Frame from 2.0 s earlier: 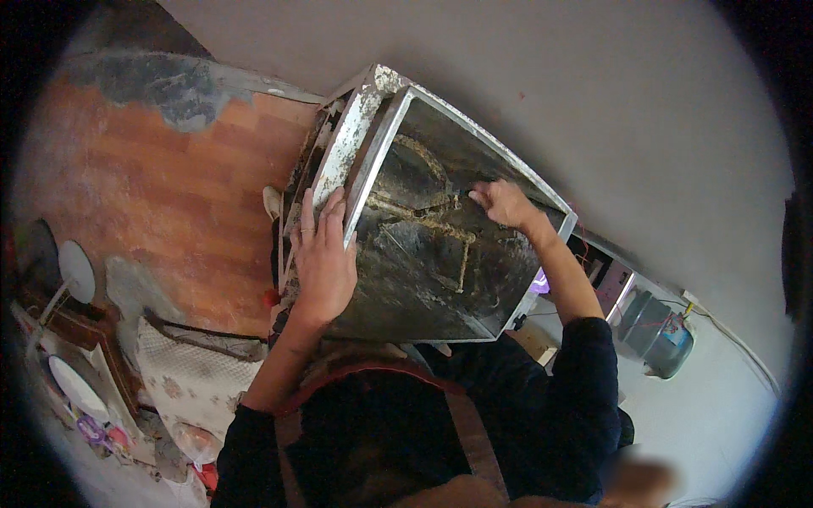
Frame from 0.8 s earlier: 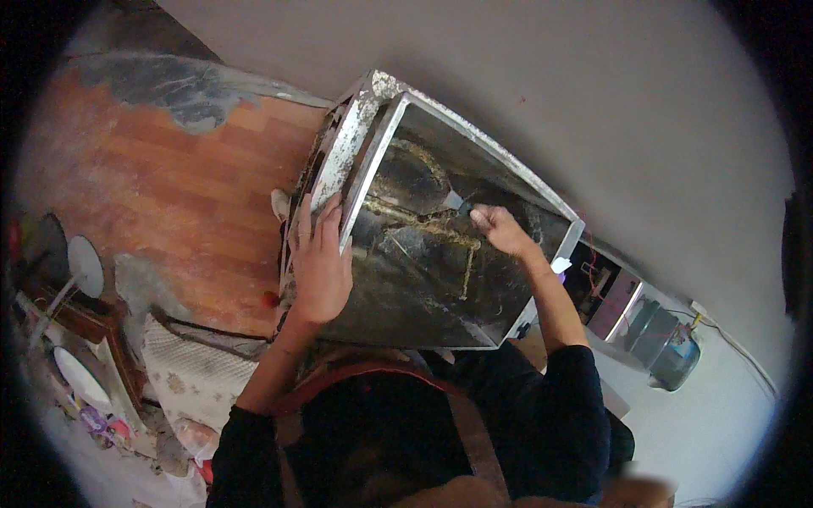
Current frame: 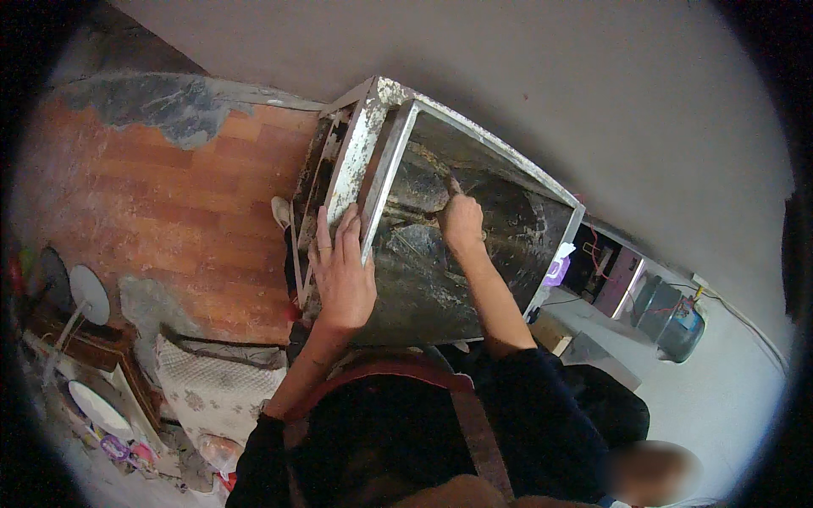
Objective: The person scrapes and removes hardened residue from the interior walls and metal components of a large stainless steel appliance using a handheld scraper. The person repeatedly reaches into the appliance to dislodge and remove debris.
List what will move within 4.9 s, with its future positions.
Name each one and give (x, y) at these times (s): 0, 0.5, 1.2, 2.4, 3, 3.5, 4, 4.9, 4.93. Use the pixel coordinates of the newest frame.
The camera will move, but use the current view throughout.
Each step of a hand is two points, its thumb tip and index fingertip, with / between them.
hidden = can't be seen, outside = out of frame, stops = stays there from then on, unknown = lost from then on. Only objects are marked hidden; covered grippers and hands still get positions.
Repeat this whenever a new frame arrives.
small metal scraper with dark handle: (451, 185) (427, 161) (392, 147) (445, 177) (449, 172) (433, 160) (413, 155) (410, 176) (421, 178)
right hand: (450, 206)/(451, 180) (425, 175)/(425, 169) (395, 153)/(396, 154) (435, 185)/(445, 180) (436, 175)/(446, 176) (425, 167)/(433, 168) (410, 163)/(416, 164) (413, 182)/(414, 178) (425, 187)/(426, 179)

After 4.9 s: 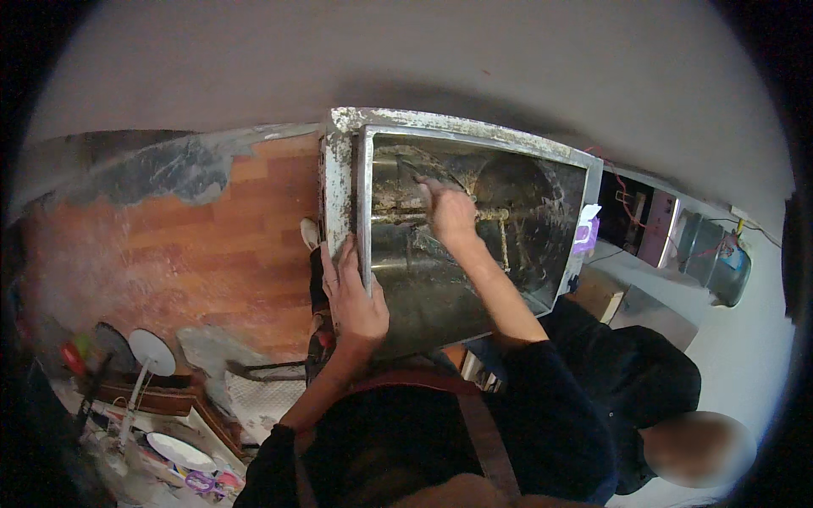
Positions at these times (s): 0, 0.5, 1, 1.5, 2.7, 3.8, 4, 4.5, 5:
small metal scraper with dark handle: (417, 180) (452, 185) (453, 182) (471, 217) (454, 190) (421, 157) (411, 170) (430, 160) (410, 154)
left hand: (368, 280)/(351, 242) (380, 283)/(358, 241) (385, 285)/(361, 244) (383, 286)/(359, 244) (388, 286)/(367, 245) (382, 287)/(363, 242) (375, 283)/(355, 242) stops
right hand: (423, 189)/(422, 180) (449, 212)/(450, 189) (456, 207)/(455, 200) (474, 234)/(469, 205) (450, 199)/(450, 190) (419, 163)/(426, 161) (409, 178)/(417, 173) (435, 150)/(443, 151) (409, 147)/(414, 156)

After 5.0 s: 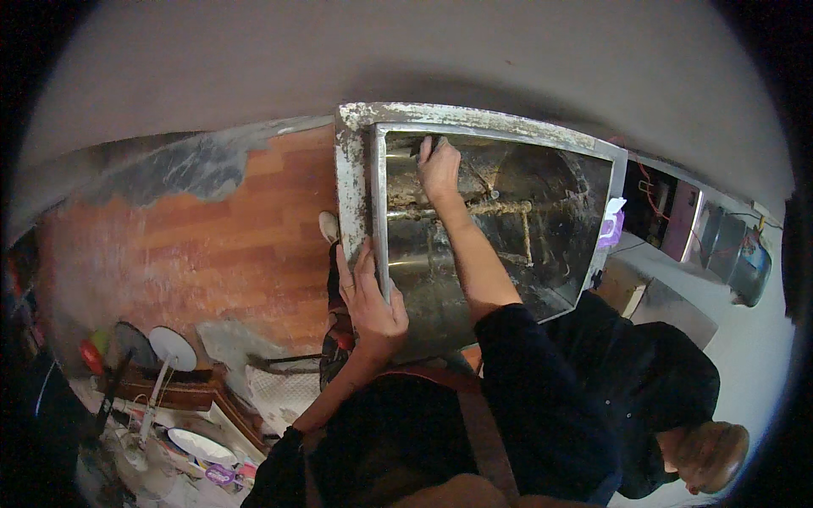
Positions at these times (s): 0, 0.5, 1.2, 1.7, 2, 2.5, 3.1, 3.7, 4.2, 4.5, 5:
small metal scraper with dark handle: (426, 147) (408, 149) (387, 150) (381, 151) (383, 149) (375, 160) (381, 194) (379, 156) (383, 181) (389, 177) (381, 193)
left hand: (388, 285)/(370, 248) (383, 285)/(365, 249) (382, 286)/(362, 250) (380, 286)/(360, 250) (381, 285)/(362, 250) (372, 288)/(353, 252) (375, 287)/(357, 250) (379, 286)/(358, 249) (377, 289)/(359, 251) stops
right hand: (424, 139)/(430, 148) (405, 136)/(410, 149) (381, 139)/(387, 153) (375, 146)/(382, 153) (373, 144)/(381, 150) (371, 160)/(368, 152) (380, 194)/(377, 188) (378, 161)/(374, 153) (382, 174)/(383, 180) (385, 173)/(380, 178) (382, 186)/(384, 196)

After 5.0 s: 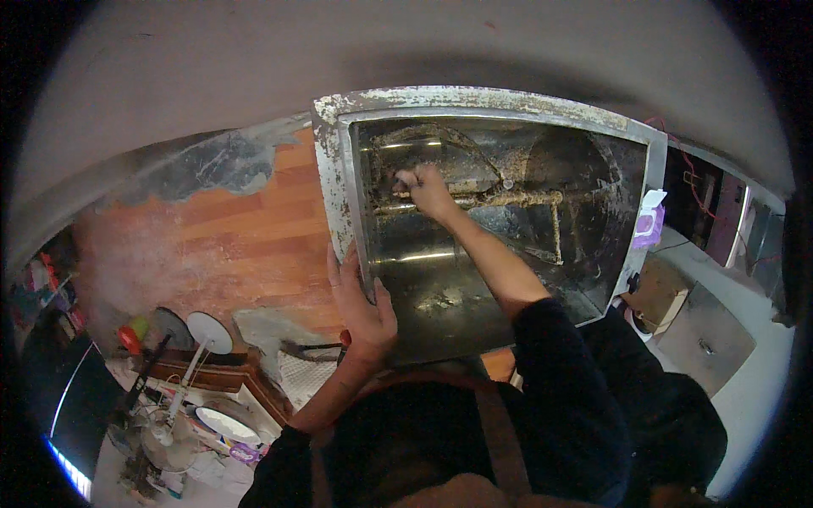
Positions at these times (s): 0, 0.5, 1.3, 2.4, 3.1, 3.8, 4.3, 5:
small metal scraper with dark handle: (401, 182) (387, 181) (413, 157) (408, 154) (405, 162) (380, 141) (385, 147) (404, 158)
right hand: (402, 174)/(405, 184) (394, 180)/(383, 171) (404, 162)/(402, 164) (395, 159)/(407, 168) (396, 162)/(400, 154) (390, 146)/(390, 147) (393, 158)/(392, 156) (405, 175)/(410, 167)

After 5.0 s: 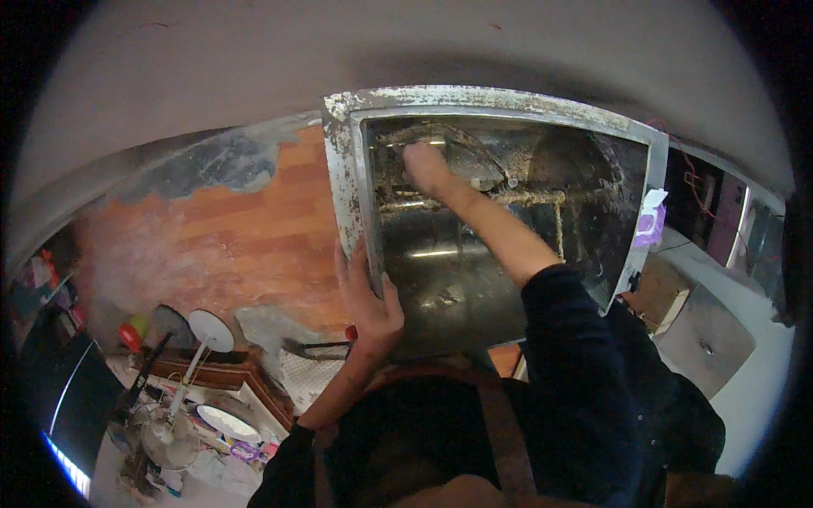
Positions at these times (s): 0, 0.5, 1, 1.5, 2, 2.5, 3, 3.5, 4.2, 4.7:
small metal scraper with dark handle: (405, 157) (395, 179) (407, 169) (405, 170) (418, 175) (409, 178) (393, 183) (390, 161) (382, 188) (414, 194)
right hand: (406, 174)/(411, 166) (402, 184)/(404, 183) (414, 183)/(415, 180) (417, 189)/(414, 182) (425, 193)/(426, 181) (410, 192)/(409, 183) (407, 197)/(404, 192) (401, 173)/(399, 169) (392, 201)/(392, 196) (420, 199)/(433, 201)

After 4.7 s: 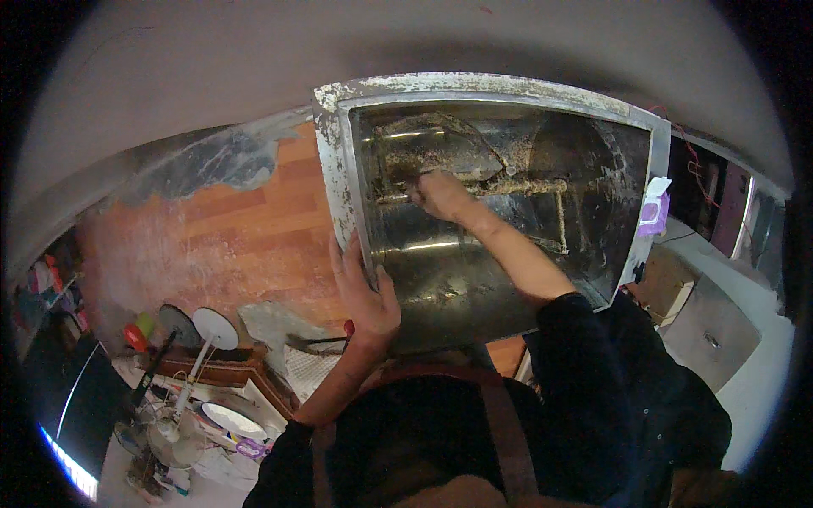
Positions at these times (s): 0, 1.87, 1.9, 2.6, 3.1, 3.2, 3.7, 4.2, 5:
small metal scraper with dark handle: (413, 187) (419, 199) (411, 203) (400, 208) (421, 206) (419, 202) (442, 199) (458, 191) (438, 190)
right hand: (419, 191)/(432, 193) (423, 220)/(425, 220) (422, 223)/(423, 223) (420, 218)/(422, 220) (440, 220)/(435, 218) (436, 216)/(414, 208) (447, 213)/(444, 207) (457, 199)/(448, 193) (446, 202)/(440, 198)

